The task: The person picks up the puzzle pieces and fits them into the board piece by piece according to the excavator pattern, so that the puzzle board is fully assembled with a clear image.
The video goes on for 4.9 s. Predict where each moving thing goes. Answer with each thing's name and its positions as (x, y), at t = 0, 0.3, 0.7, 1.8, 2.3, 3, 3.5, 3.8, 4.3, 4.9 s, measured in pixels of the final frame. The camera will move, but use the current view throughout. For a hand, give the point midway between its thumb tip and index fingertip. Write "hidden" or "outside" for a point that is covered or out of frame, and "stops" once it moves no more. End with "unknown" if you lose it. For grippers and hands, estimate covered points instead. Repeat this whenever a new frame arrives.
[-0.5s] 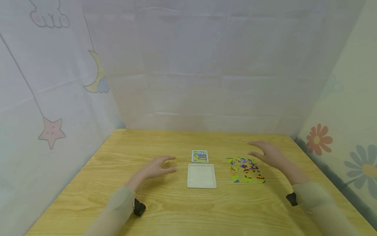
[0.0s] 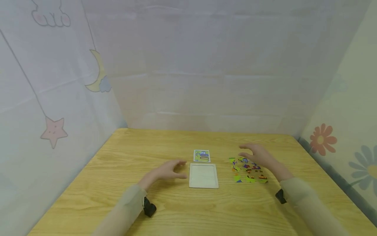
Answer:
green puzzle piece with yellow excavator arm: (233, 160) (233, 160) (233, 160) (233, 161) (234, 159) (232, 156) (225, 158) (220, 158) (215, 161) (203, 166)
right hand: (234, 150) (232, 153) (230, 155) (228, 161) (230, 157) (228, 154) (221, 155) (217, 155) (212, 157) (201, 162)

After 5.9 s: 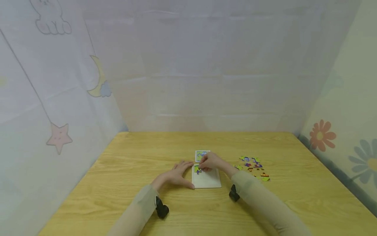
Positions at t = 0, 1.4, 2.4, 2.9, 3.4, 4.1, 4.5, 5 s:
right hand: (194, 167) (194, 165) (212, 153) (225, 151) (234, 150) (238, 150) (240, 153) (240, 157)

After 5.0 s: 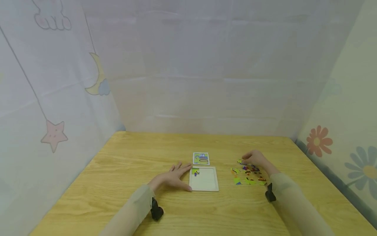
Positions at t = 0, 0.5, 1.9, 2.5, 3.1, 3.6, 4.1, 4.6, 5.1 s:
green puzzle piece with blue cab window: (243, 162) (243, 161) (237, 155) (229, 157) (217, 158) (205, 166) (204, 169) stops
right hand: (237, 160) (238, 161) (234, 153) (228, 154) (216, 156) (203, 163) (201, 166) stops

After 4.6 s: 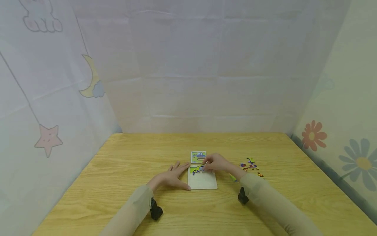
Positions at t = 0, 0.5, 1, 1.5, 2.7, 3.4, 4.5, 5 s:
right hand: (197, 167) (197, 168) (197, 169) (196, 172) (198, 167) (212, 153) (239, 148) (243, 151)

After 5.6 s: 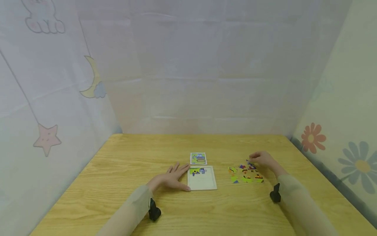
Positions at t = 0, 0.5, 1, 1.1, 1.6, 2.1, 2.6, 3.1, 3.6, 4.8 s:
green puzzle corner piece with purple cab edge: (250, 163) (250, 162) (251, 161) (252, 161) (253, 159) (245, 156) (236, 157) (224, 158) (216, 163) (209, 170)
right hand: (244, 159) (245, 160) (247, 161) (247, 161) (250, 156) (242, 153) (232, 154) (221, 156) (212, 160) (204, 168)

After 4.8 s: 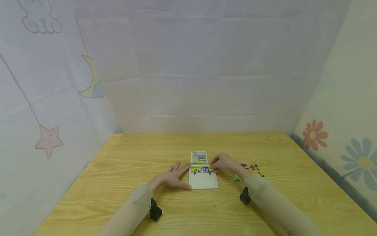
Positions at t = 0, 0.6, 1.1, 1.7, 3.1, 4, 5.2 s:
right hand: (205, 167) (205, 167) (205, 167) (209, 161) (225, 161) (229, 168) (229, 162)

